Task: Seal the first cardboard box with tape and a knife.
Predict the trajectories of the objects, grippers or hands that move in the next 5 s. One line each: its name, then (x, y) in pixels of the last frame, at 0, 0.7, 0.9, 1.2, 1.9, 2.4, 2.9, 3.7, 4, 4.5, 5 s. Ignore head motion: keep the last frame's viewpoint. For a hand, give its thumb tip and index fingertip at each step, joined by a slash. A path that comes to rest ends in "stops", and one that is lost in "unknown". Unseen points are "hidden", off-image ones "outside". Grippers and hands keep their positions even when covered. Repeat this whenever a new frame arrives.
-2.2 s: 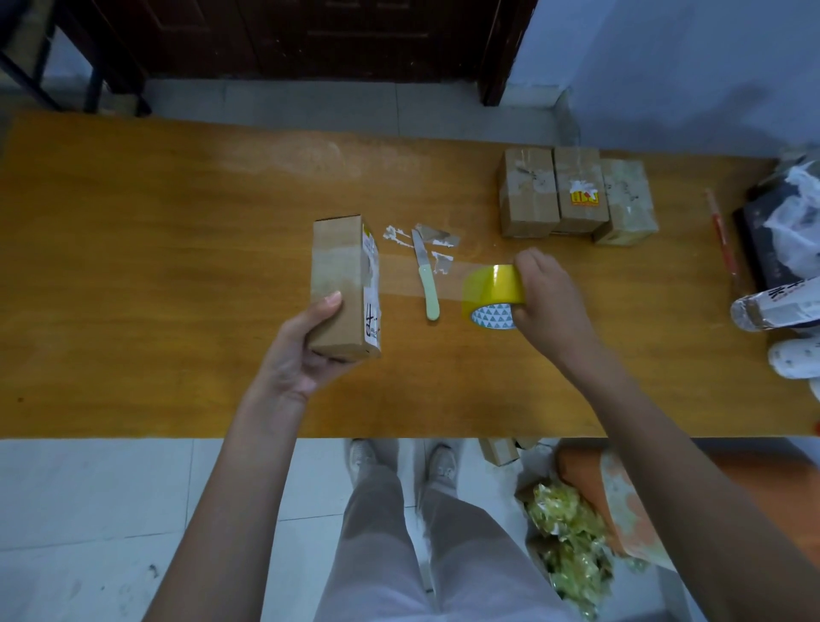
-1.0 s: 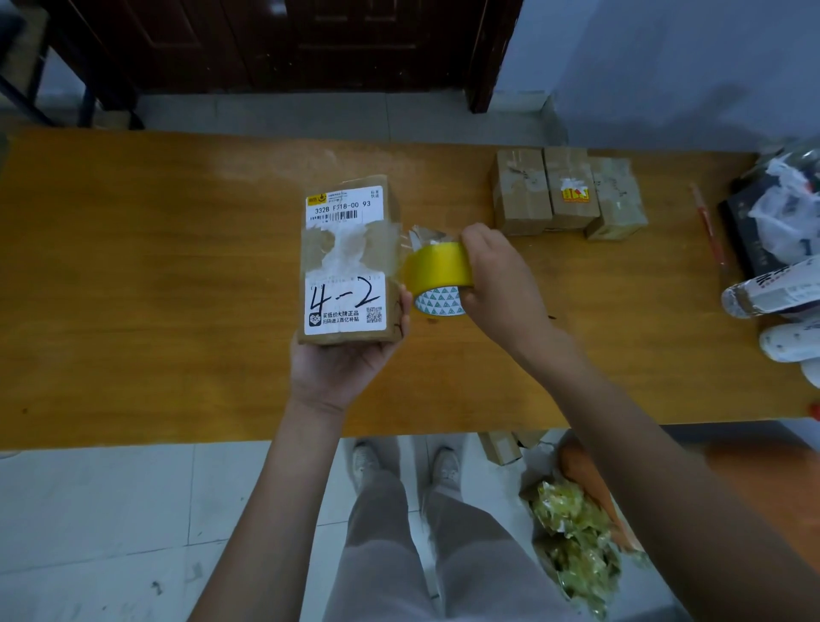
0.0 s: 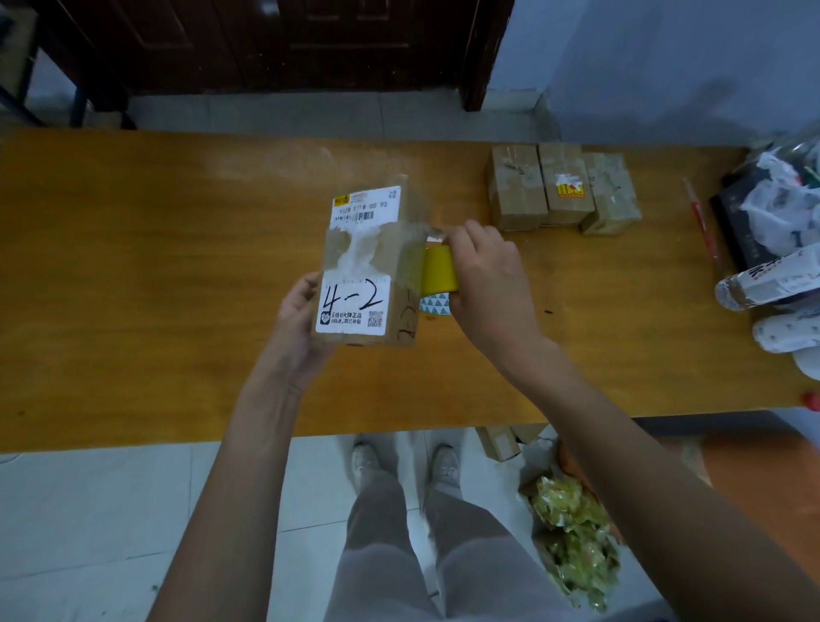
cardboard box with white 4-2 label: (372, 264) (382, 267) (375, 263) (358, 272) (347, 261) (361, 247) (365, 232) (383, 237) (384, 243) (358, 261) (335, 284)
yellow tape roll: (438, 276) (427, 280) (418, 276) (423, 261) (478, 253) (462, 251) (436, 243) (437, 249) (426, 254) (388, 271) (370, 258)
left hand: (339, 294)/(344, 277) (425, 318)/(388, 281) (415, 310)/(364, 279) (390, 295)/(358, 284) (365, 279)/(341, 265) (344, 265)/(368, 262) (354, 261)/(380, 247) (348, 257)/(353, 261) (395, 268)/(361, 264) (386, 296)/(343, 295) (368, 305)/(326, 297)
right hand: (468, 279)/(450, 242) (461, 272)/(444, 247) (446, 272)/(433, 252) (449, 278)/(460, 244) (527, 250)/(498, 223) (513, 241)/(481, 215) (489, 240)/(451, 211) (485, 253)/(454, 223) (464, 247)/(443, 225) (407, 275)/(397, 241) (399, 268)/(390, 237)

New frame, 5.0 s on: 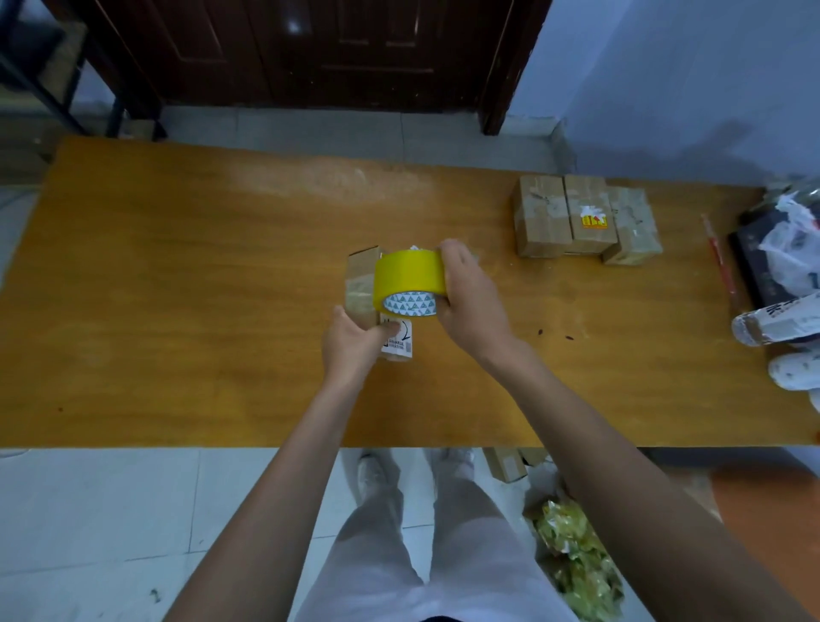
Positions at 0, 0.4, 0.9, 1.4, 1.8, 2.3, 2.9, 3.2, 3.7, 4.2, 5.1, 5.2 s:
cardboard box with white 4-2 label: (372, 301) (365, 265) (377, 253) (388, 238) (401, 243) (395, 259) (349, 253) (368, 270) (362, 305) (377, 345) stops
yellow tape roll: (411, 281) (493, 248) (482, 242) (460, 242) (467, 263) (514, 267) (532, 248) (511, 278) (488, 308) (488, 346) (491, 351) (495, 346)
left hand: (404, 324)/(361, 314) (384, 290)/(357, 279) (376, 276)/(387, 267) (380, 266)/(406, 242) (389, 268)/(401, 257) (434, 312)/(388, 288) (373, 287)/(352, 267) (366, 301)/(374, 283) (359, 342)/(365, 318) (382, 369)/(364, 354) (374, 296)/(368, 304) (373, 296)/(367, 306)
right hand: (438, 292)/(432, 262) (531, 265)/(508, 252) (511, 256)/(486, 238) (483, 255)/(451, 234) (476, 254)/(452, 242) (437, 253)/(424, 246) (532, 257)/(513, 237) (531, 272)/(503, 254) (513, 305)/(491, 285) (513, 345)/(495, 328) (508, 364)/(503, 338) (514, 359)/(509, 336)

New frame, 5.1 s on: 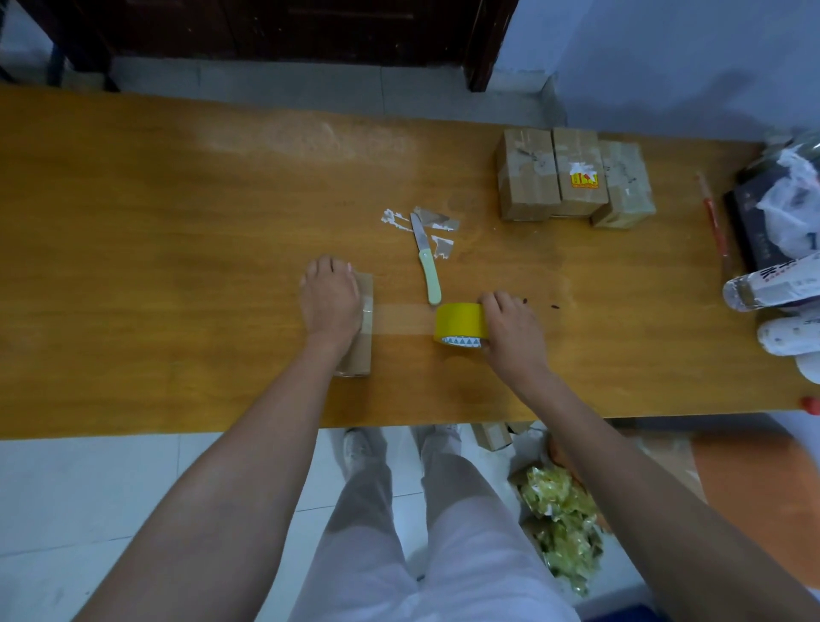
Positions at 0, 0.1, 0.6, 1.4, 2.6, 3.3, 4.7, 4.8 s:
cardboard box with white 4-2 label: (348, 324) (347, 324) (331, 322) (328, 323) stops
yellow tape roll: (463, 324) (467, 320) (507, 312) (479, 302) stops
knife with pale green handle: (427, 259) (427, 259) (427, 259) (427, 259) (370, 324) (363, 333) (371, 346) (382, 309)
left hand: (342, 265)/(337, 274) (341, 265)/(336, 276) (314, 270)/(307, 279) (316, 272)/(311, 282) (316, 272)/(312, 282) (315, 272)/(313, 283) (312, 270)/(310, 280) (309, 269)/(310, 281)
right hand: (489, 336)/(484, 308) (496, 330)/(491, 306) (540, 312)/(522, 299) (460, 265)/(464, 238) (365, 350)/(375, 346) (359, 357)/(368, 355) (363, 368)/(371, 373) (373, 320)/(382, 327)

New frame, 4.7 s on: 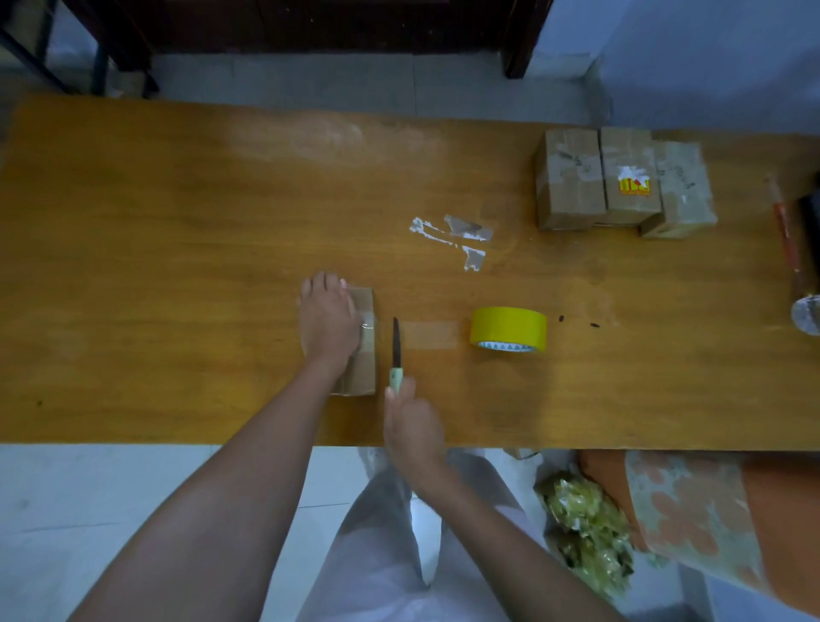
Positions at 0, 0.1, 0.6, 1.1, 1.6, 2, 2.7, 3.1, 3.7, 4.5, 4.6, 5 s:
cardboard box with white 4-2 label: (348, 341) (347, 340) (348, 337) (367, 263) (365, 242) (366, 245) (383, 264) (401, 266) (426, 281) (460, 275) (453, 277) (441, 279)
knife with pale green handle: (396, 368) (408, 331) (437, 246) (450, 251) stops
left hand: (337, 285)/(336, 294) (334, 284)/(335, 295) (326, 273)/(335, 292) (346, 197)/(325, 199) (350, 210)/(376, 222) (344, 214)/(377, 230) (342, 232)/(357, 263) (344, 223)/(394, 237) (364, 243)/(414, 249) (398, 253)/(410, 265) (405, 244)/(392, 251) (409, 244)/(423, 271)
right hand: (387, 389)/(396, 392) (399, 340)/(408, 345) (448, 254)/(455, 241) (373, 264)/(388, 259) (387, 196)/(377, 230) (378, 209)/(371, 233) (405, 228)/(404, 259) (444, 223)/(413, 227) (468, 240)/(430, 239) (433, 258)/(452, 250) (432, 262)/(446, 250) (455, 243)/(440, 255)

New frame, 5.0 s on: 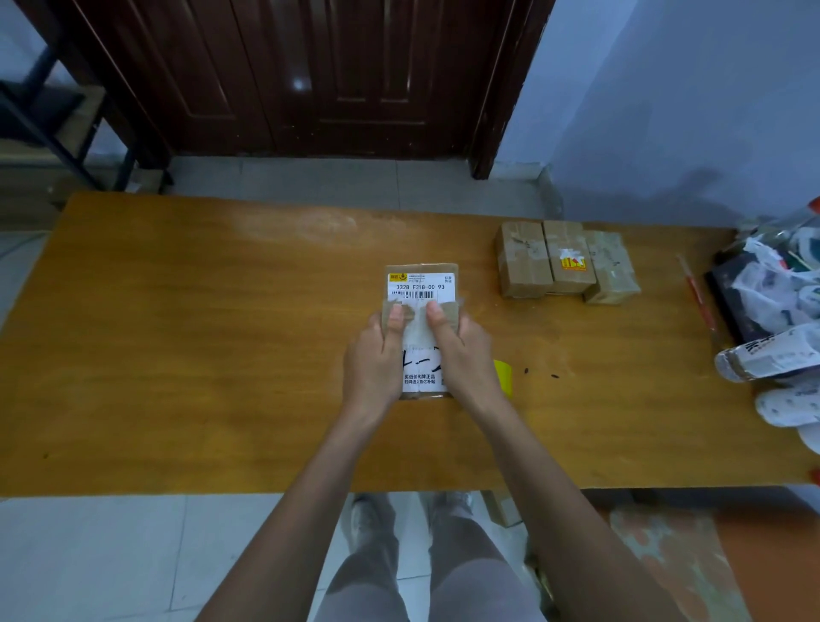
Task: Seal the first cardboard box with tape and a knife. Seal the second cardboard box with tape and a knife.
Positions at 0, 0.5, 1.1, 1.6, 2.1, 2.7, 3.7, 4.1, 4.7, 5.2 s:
cardboard box with white 4-2 label: (422, 330) (416, 334) (345, 319) (171, 336) outside outside (83, 223) stops
left hand: (397, 302)/(407, 325) (400, 311)/(397, 326) (316, 294)/(321, 308) (125, 341)/(145, 344) outside outside (37, 230)/(52, 226) outside/(9, 180) (20, 200)/(30, 198) (164, 272)/(160, 274)
right hand: (431, 302)/(420, 312) (413, 319)/(412, 318) (365, 322)/(381, 304) (182, 339)/(211, 317) outside outside/(12, 228) (85, 234)/(104, 225) (84, 188)/(115, 191) (127, 218)/(147, 217) (256, 309)/(275, 298)

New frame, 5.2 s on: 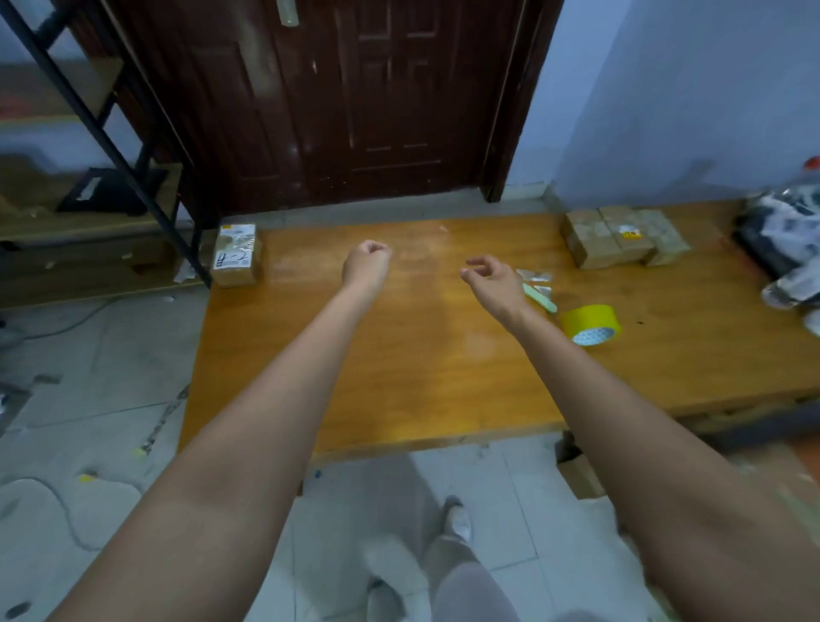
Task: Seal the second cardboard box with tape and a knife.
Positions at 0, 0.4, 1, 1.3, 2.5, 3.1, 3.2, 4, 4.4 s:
yellow tape roll: (591, 324) (591, 324) (591, 324) (591, 324) (591, 324) (591, 324) (583, 331) (583, 334) (581, 338)
plain brown cardboard box: (591, 239) (591, 239) (591, 239) (591, 239) (574, 250) (497, 289) (490, 298) (500, 309) (502, 308)
left hand: (386, 254)/(390, 253) (538, 243)/(541, 242) (593, 256)/(599, 257) (590, 244)/(591, 246) (587, 249)/(577, 251) (510, 286)/(497, 289) (502, 293)/(489, 295) (499, 309)/(491, 308) (518, 302)/(493, 298)
right hand: (463, 267)/(464, 264) (616, 253)/(612, 251) (650, 261)/(644, 260) (631, 252)/(629, 250) (614, 256)/(613, 251) (586, 295)/(585, 300) (577, 309)/(577, 315) (574, 326)/(609, 320) (580, 328)/(608, 325)

